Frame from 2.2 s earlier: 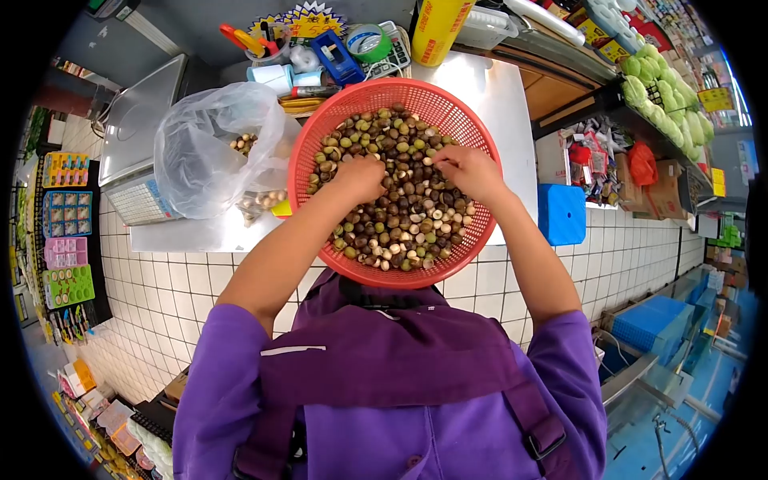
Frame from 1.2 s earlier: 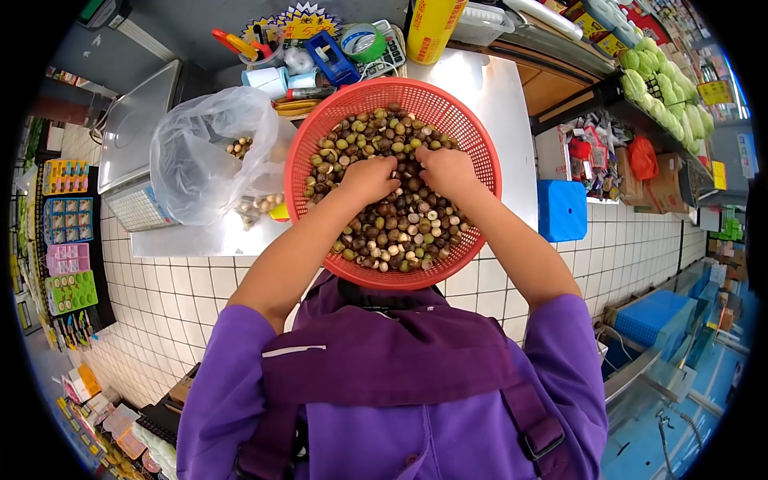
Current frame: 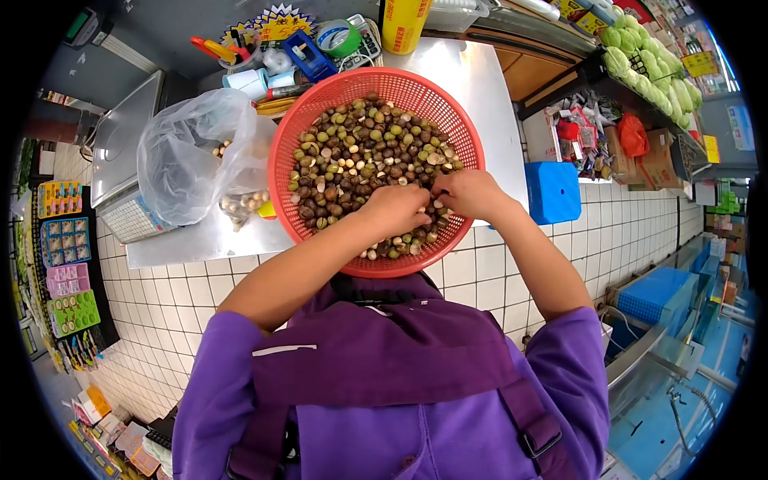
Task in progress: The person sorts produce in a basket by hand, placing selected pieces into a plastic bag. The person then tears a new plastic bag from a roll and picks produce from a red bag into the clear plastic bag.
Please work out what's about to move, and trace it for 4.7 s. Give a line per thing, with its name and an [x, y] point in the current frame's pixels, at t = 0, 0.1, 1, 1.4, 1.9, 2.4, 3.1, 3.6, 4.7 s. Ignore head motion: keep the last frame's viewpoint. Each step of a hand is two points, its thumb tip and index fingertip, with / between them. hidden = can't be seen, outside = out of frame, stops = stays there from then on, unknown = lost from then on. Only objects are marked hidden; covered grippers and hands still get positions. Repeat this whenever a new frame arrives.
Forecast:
left hand: [427, 218]/[421, 203] [422, 221]/[417, 208] [371, 245]/[384, 228] [207, 146]/[209, 128] [393, 229]/[401, 217] [376, 223]/[387, 219] [323, 180]/[329, 178] [349, 231]/[356, 217] [159, 187]/[148, 162]
right hand: [447, 198]/[441, 191] [446, 205]/[440, 199] [196, 134]/[196, 130] [425, 177]/[420, 169] [437, 191]/[435, 186] [420, 192]/[420, 180] [391, 214]/[391, 209] [377, 226]/[384, 213] [224, 139]/[231, 121]

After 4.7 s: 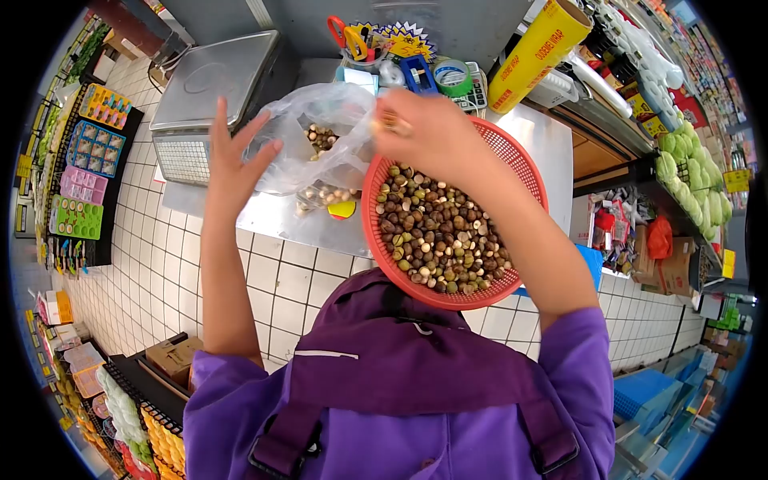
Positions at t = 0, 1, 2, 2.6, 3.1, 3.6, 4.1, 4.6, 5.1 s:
left hand: [269, 144]/[270, 114] [417, 257]/[428, 249] [437, 229]/[440, 225] [438, 238]/[445, 233] [433, 273]/[432, 269] [433, 252]/[431, 249] [320, 119]/[330, 97] [401, 255]/[415, 243] [417, 245]/[425, 233]
right hand: [380, 134]/[388, 121] [483, 233]/[477, 229] [468, 241]/[470, 234] [483, 234]/[482, 233] [462, 265]/[461, 266] [434, 271]/[442, 267] [344, 129]/[337, 110] [428, 267]/[425, 261] [495, 227]/[487, 228]

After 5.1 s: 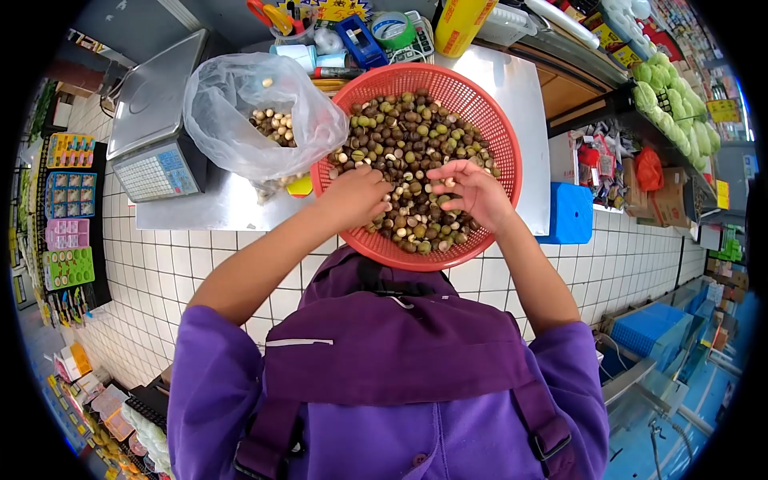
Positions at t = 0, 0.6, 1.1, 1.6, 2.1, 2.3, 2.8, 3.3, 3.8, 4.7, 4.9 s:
clear plastic bag with pale seeds: [264, 116] [264, 116] [264, 116] [264, 116] [264, 116] [245, 134] [260, 127] [255, 138] [240, 122] stops
left hand: [379, 209]/[385, 194] [386, 216]/[392, 204] [364, 179]/[375, 174] [374, 196]/[374, 189] [382, 205]/[387, 196] [383, 208]/[390, 194] [261, 129]/[263, 115] [189, 144]/[202, 110] [158, 91]/[151, 54] [564, 233]/[570, 215] [566, 200]/[566, 184]
right hand: [457, 175]/[448, 177] [414, 193]/[410, 187] [403, 125]/[408, 125] [426, 197]/[432, 194] [291, 88]/[285, 81] [277, 81]/[272, 81] [299, 86]/[302, 81] [295, 97]/[294, 86] [411, 201]/[422, 175] [574, 291]/[574, 285] [597, 250]/[595, 244]

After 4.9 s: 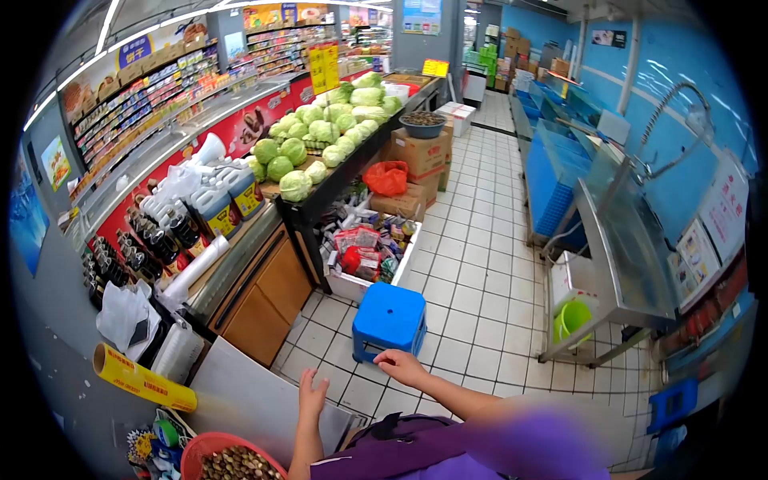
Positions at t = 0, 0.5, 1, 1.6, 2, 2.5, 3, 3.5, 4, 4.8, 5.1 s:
white roll of plastic bags: [194, 270] [194, 270] [196, 269] [231, 334] [247, 388] [241, 394] [230, 380] [198, 335] [188, 256] hidden hidden
empty translucent plastic bag: hidden hidden hidden hidden hidden hidden [152, 307] [356, 265] [292, 278] outside outside
left hand: [324, 380]/[313, 370] [285, 396]/[280, 396] [291, 379]/[290, 383] [198, 349]/[216, 332] [215, 416]/[218, 393] [219, 422]/[210, 385] [230, 389]/[236, 375] [199, 329]/[201, 340] [220, 251]/[219, 254] outside outside
right hand: [379, 365]/[375, 362] [230, 299]/[222, 290] [210, 267]/[201, 257] [245, 322]/[247, 335] [221, 380]/[227, 382] [193, 395]/[202, 403] [100, 259]/[98, 287] [352, 267]/[354, 265] [289, 272]/[291, 269] outside outside

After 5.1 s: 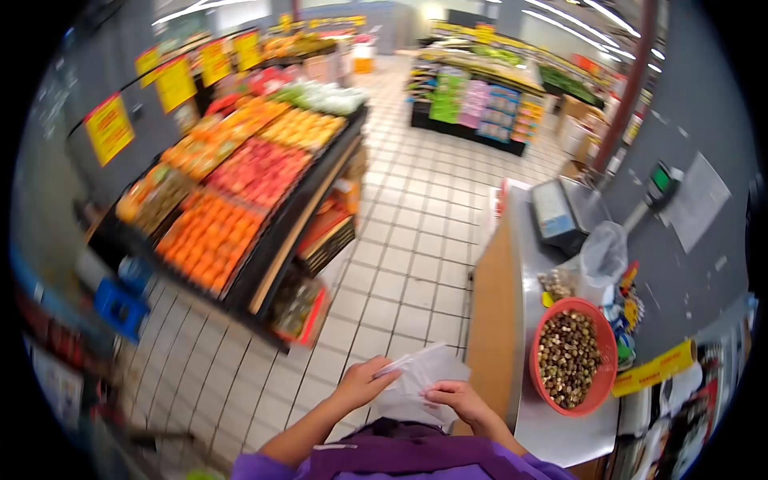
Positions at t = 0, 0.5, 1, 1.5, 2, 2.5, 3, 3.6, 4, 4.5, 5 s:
empty translucent plastic bag: [422, 384] [445, 225] [432, 144] [441, 116] [424, 91] [402, 79] [349, 73] [307, 69] [279, 76] [258, 81] [246, 84]
left hand: [401, 377]/[395, 372] [445, 226]/[441, 224] [420, 137]/[421, 137] [424, 120]/[422, 119] [409, 90]/[408, 88] [392, 81]/[389, 79] [344, 73]/[342, 72] [298, 78]/[297, 80] [282, 78]/[281, 78] [259, 88]/[258, 91] [249, 74]/[245, 80]
right hand: [429, 391]/[424, 393] [452, 218]/[451, 225] [436, 143]/[437, 149] [457, 107]/[459, 108] [410, 80]/[413, 81] [401, 72]/[401, 73] [352, 76]/[352, 76] [313, 62]/[310, 65] [284, 74]/[282, 75] [254, 74]/[253, 76] [236, 96]/[235, 97]

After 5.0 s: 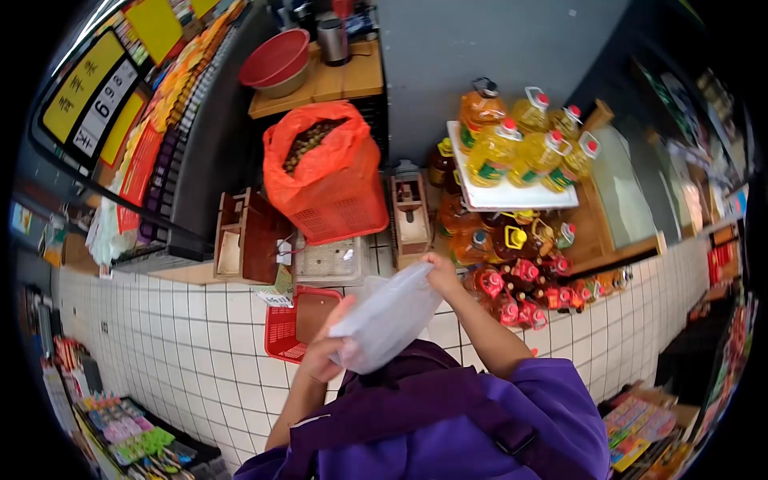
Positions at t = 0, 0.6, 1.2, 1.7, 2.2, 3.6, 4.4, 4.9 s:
empty translucent plastic bag: [386, 318] [286, 234] [259, 205] [240, 190] [242, 192] [249, 200] [280, 227] [269, 202]
red plastic bag of seeds: [318, 154] [314, 149] [316, 143] [299, 137] [299, 129] [296, 135] stops
left hand: [341, 335]/[346, 299] [306, 224]/[301, 202] [264, 184]/[262, 180] [255, 181]/[254, 176] [269, 165]/[246, 143] [236, 203]/[225, 190] [270, 214]/[282, 218] [218, 239]/[233, 229]
right hand: [419, 273]/[416, 266] [311, 172]/[315, 167] [320, 151]/[324, 150] [327, 157]/[321, 154] [298, 159]/[295, 153] [303, 144]/[304, 148] [266, 240]/[269, 245] [289, 198]/[298, 202]

